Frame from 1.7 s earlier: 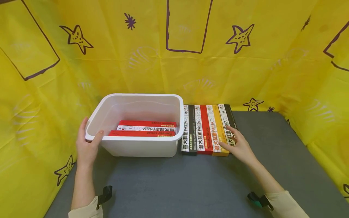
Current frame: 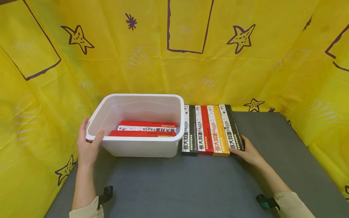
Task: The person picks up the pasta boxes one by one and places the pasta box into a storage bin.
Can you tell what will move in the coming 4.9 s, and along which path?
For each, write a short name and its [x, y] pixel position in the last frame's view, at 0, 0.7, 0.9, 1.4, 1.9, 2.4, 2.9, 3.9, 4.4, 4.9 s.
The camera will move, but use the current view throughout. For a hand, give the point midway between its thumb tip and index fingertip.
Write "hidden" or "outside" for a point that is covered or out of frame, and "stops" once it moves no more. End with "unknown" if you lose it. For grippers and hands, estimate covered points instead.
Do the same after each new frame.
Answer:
black pasta box: [231, 127] [231, 127] [231, 127] [232, 127] [232, 128] [235, 127] [238, 125] [235, 114] [222, 110] [198, 113]
right hand: [236, 142] [236, 143] [236, 143] [239, 144] [236, 146] [241, 143] [247, 135] [255, 125] [250, 120] [227, 116]

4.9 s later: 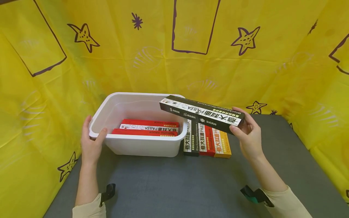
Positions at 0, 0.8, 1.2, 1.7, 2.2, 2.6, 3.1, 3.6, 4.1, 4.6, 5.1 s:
black pasta box: [202, 113] [181, 117] [175, 119] [170, 117] [163, 117] [149, 122] stops
yellow pasta box: [221, 142] [221, 142] [221, 142] [221, 142] [221, 142] [221, 142] [221, 142] [221, 142] [221, 142] [221, 131] [221, 130]
right hand: [230, 117] [198, 114] [188, 115] [188, 111] [184, 108] [182, 109] [194, 114] [207, 124] [221, 136] [221, 145] [216, 146]

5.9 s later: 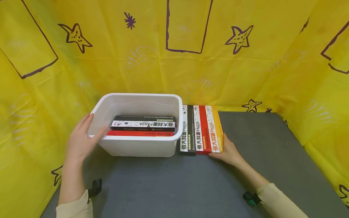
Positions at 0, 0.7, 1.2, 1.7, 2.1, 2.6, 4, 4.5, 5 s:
yellow pasta box: [215, 130] [215, 129] [219, 126] [225, 123] [230, 122] [229, 113] [180, 123] [171, 123] [162, 124]
right hand: [212, 145] [213, 145] [224, 137] [233, 132] [240, 130] [246, 124] [210, 117] [199, 114] [188, 117]

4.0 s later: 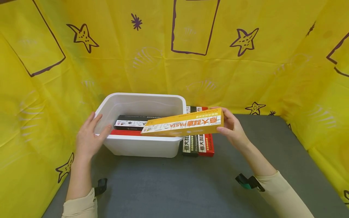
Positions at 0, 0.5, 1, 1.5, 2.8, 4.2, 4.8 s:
yellow pasta box: [184, 124] [175, 123] [165, 125] [156, 126] [144, 130] stops
red pasta box: [206, 142] [206, 142] [206, 142] [206, 142] [206, 142] [205, 129] [205, 129]
right hand: [214, 118] [203, 115] [192, 118] [187, 121] [186, 130] [203, 142] [201, 144]

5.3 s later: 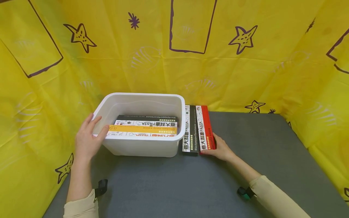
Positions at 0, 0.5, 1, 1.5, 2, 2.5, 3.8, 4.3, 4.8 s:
red pasta box: [206, 128] [207, 128] [206, 128] [207, 128] [211, 126] [213, 125] [220, 116] [210, 113] [196, 113]
right hand: [204, 141] [206, 143] [203, 146] [207, 144] [215, 138] [220, 134] [239, 124] [237, 121] [222, 116]

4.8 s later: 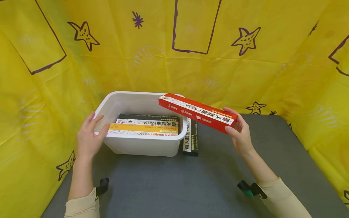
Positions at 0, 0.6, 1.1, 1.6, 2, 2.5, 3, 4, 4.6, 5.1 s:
red pasta box: [198, 113] [189, 112] [183, 112] [178, 113] [172, 113] [167, 113] [157, 113] [148, 117] stops
right hand: [224, 117] [215, 111] [206, 109] [201, 109] [197, 106] [192, 108] [185, 110] [191, 117] [196, 126] [194, 137]

